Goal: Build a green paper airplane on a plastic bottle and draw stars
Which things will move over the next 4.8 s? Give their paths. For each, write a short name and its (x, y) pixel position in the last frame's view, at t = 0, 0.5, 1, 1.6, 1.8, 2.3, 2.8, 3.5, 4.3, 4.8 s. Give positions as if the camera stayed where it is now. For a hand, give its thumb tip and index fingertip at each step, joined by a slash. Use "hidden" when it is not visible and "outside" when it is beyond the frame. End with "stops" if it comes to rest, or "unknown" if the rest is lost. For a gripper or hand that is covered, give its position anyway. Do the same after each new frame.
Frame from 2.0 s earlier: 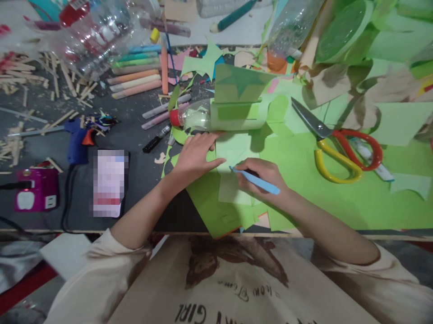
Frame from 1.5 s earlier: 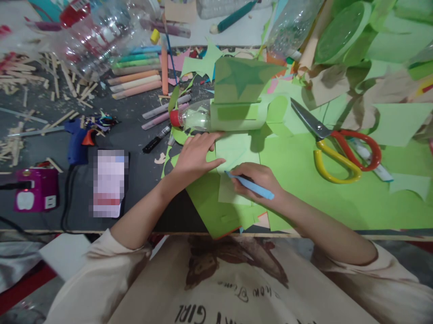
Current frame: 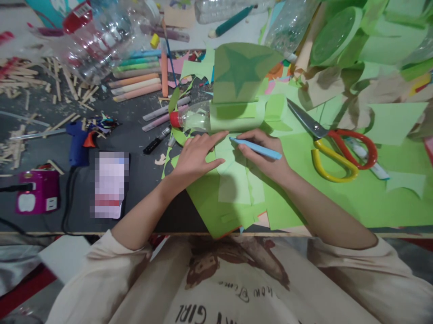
light blue marker: (257, 148) (254, 153) (252, 161) (249, 170) (249, 172) (249, 176) (260, 148) (262, 154) (267, 159) (257, 157)
left hand: (223, 159)/(224, 134) (223, 159)/(224, 135) (223, 156)/(224, 135) (221, 152)/(223, 135) stops
right hand: (236, 147)/(235, 144) (235, 151)/(232, 151) (232, 159)/(231, 164) (229, 168)/(229, 175) (231, 170)/(228, 176) (229, 177)/(228, 181) (239, 146)/(237, 144) (241, 153)/(243, 158) (251, 162)/(261, 168) (236, 155)/(235, 157)

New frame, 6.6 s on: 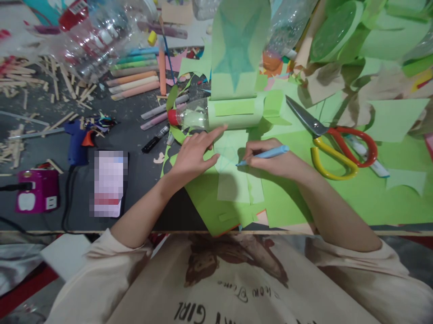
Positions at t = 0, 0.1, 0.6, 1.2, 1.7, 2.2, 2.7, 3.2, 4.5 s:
light blue marker: (264, 156) (265, 155) (270, 149) (258, 143) (257, 146) (258, 144) (258, 147) stops
right hand: (249, 162)/(253, 165) (250, 163)/(255, 166) (248, 154)/(251, 157) (236, 144)/(238, 143) (236, 146)/(237, 146) (238, 144)/(238, 143) (237, 146)/(238, 147) (238, 144)/(239, 147) (238, 149)/(236, 152)

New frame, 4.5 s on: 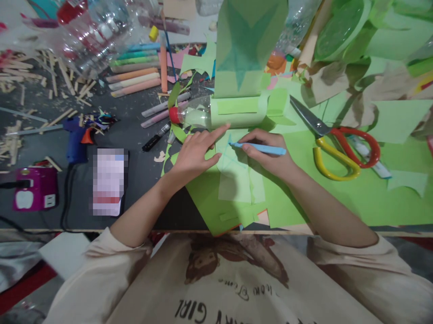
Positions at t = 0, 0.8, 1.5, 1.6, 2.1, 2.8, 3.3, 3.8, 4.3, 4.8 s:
light blue marker: (259, 148) (260, 147) (262, 147) (261, 147) (269, 144) (247, 155) stops
right hand: (240, 148)/(238, 151) (239, 146)/(241, 150) (242, 145)/(244, 151) (242, 146)/(243, 151) (249, 140)/(248, 147) (229, 154)/(228, 156) stops

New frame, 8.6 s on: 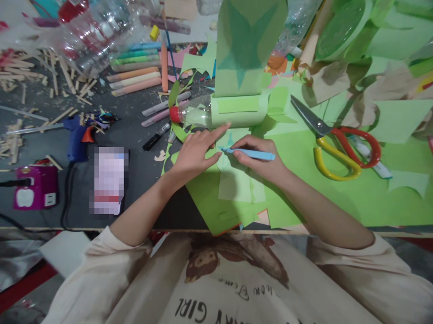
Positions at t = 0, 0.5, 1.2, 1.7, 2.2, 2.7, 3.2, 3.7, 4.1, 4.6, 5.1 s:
light blue marker: (250, 154) (252, 154) (254, 151) (254, 152) (264, 139) (264, 131) (262, 151) (259, 160) stops
right hand: (231, 154)/(233, 157) (233, 154)/(235, 157) (236, 151)/(238, 154) (236, 152)/(238, 156) (244, 135)/(246, 137) (246, 125)/(243, 124) (236, 150)/(239, 150) (236, 159)/(240, 160) (235, 157)/(239, 160) (235, 163)/(239, 168) (235, 159)/(238, 164)

